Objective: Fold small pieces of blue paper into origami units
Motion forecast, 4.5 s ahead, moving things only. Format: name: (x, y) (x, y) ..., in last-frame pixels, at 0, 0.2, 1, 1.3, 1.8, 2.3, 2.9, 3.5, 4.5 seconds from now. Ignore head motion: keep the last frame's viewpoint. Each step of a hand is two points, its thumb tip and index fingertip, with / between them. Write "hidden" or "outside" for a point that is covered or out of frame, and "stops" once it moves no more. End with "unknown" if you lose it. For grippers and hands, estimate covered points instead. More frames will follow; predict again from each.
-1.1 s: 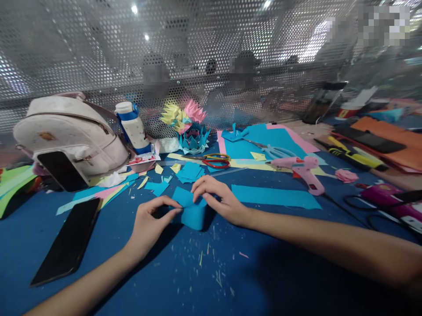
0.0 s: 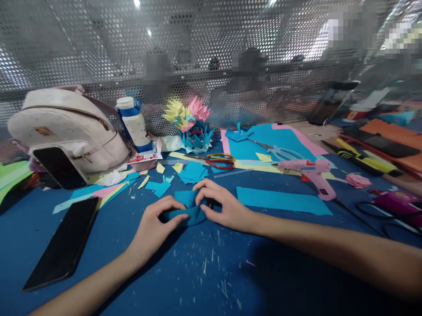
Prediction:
blue paper strip: (187, 208) (190, 211) (189, 209) (190, 208) (190, 209) (191, 203) (192, 204) (191, 202) (192, 198)
left hand: (187, 213)/(186, 213) (187, 213)/(188, 215) (184, 209)/(185, 204) (184, 208)/(187, 195) (183, 206)/(184, 193) (194, 221)/(188, 187) (199, 227)/(189, 186) (191, 217)/(187, 188) (178, 200)/(175, 216)
right hand: (202, 207)/(199, 208) (204, 206)/(201, 209) (196, 208)/(193, 193) (197, 206)/(195, 192) (197, 206)/(196, 192) (197, 199)/(196, 188) (198, 198)/(196, 186) (197, 199)/(194, 187) (197, 202)/(196, 189)

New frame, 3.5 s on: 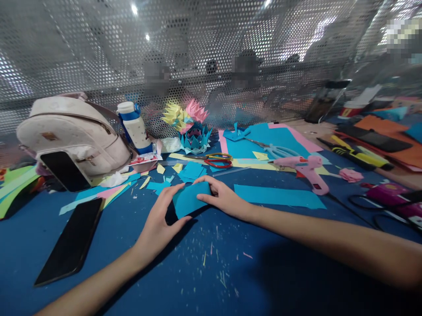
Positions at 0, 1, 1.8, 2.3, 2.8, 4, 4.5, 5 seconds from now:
left hand: (190, 214)/(186, 186) (178, 197)/(176, 212) (178, 197)/(177, 212) (178, 197)/(179, 212) (177, 196)/(177, 211) (176, 196)/(180, 210) (177, 196)/(181, 212) (177, 196)/(181, 215)
right hand: (196, 196)/(193, 185) (196, 199)/(195, 187) (196, 198)/(194, 186) (195, 199)/(193, 185) (199, 186)/(193, 182) stops

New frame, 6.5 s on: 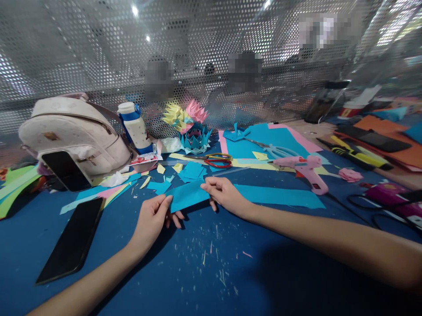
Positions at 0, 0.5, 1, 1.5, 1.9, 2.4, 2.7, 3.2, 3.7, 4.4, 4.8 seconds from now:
blue paper strip: (189, 196) (189, 195) (187, 194) (189, 197) (192, 199) (192, 198) (190, 197) (189, 195) (185, 190) (191, 203) (192, 210)
left hand: (176, 195)/(180, 214) (175, 196)/(181, 215) (175, 196)/(181, 214) (179, 198)/(183, 217) (180, 198)/(184, 218) (178, 198)/(183, 218) (176, 196)/(180, 215) (177, 195)/(182, 215) (173, 193)/(174, 209) (180, 200)/(177, 196) (182, 203)/(179, 201)
right hand: (200, 186)/(215, 195) (201, 184)/(212, 194) (197, 190)/(211, 201) (196, 197)/(195, 196) (201, 183)/(196, 188) (203, 178)/(215, 191) (202, 184)/(202, 189) (201, 182)/(211, 194) (199, 184)/(209, 195) (202, 192)/(193, 186) (199, 199)/(195, 197)

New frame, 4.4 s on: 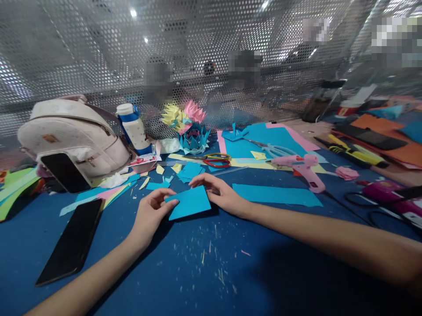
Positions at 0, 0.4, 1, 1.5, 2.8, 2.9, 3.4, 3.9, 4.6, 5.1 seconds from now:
blue paper strip: (189, 203) (190, 210) (187, 205) (195, 218) (187, 226) (186, 227) (184, 190) (187, 191) (186, 194) (188, 197)
left hand: (178, 200)/(176, 196) (181, 203)/(178, 201) (173, 195)/(171, 199) (193, 219)/(192, 209) (185, 208)/(191, 199) (185, 208)/(191, 204) (181, 201)/(178, 201) (177, 199)/(178, 197) (175, 198)/(171, 214) (178, 199)/(171, 213)
right hand: (200, 192)/(191, 186) (197, 199)/(193, 197) (196, 202)/(204, 206) (194, 218)/(193, 217) (190, 212)/(193, 197) (190, 212)/(192, 201) (199, 184)/(203, 188) (203, 181)/(198, 182) (199, 185)/(195, 185) (196, 192)/(211, 192)

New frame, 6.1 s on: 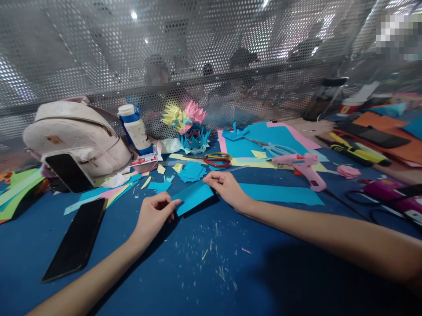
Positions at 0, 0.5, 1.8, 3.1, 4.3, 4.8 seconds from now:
blue paper strip: (193, 197) (190, 196) (189, 201) (191, 222) stops
left hand: (181, 200)/(173, 215) (178, 198)/(171, 212) (174, 192)/(168, 198) (189, 208)/(189, 210) stops
right hand: (202, 178)/(208, 187) (199, 182)/(213, 198) (198, 194)/(204, 196) (193, 212)/(192, 215) (192, 210)/(193, 212) (193, 210)/(195, 211)

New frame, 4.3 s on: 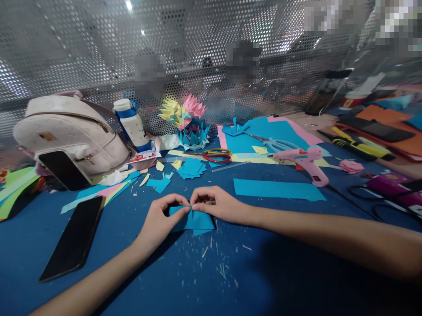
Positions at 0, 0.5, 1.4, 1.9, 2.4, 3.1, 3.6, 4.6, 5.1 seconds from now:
blue paper strip: (193, 219) (194, 219) (199, 223) (195, 216) (193, 215) (193, 214) (192, 211) (179, 211) (190, 207)
left hand: (189, 206)/(189, 208) (188, 206)/(190, 208) (192, 210)/(189, 221) (187, 204)/(185, 213) (186, 205)/(177, 215) (186, 204)/(178, 214) (180, 199)/(167, 212) (185, 198)/(185, 203) (189, 193)/(191, 182)
right hand: (192, 208)/(192, 209) (193, 207)/(194, 209) (194, 211)/(194, 213) (194, 208)/(196, 206) (194, 203)/(200, 203) (194, 201)/(202, 201) (195, 200)/(209, 201) (201, 195)/(193, 196) (197, 207)/(193, 205)

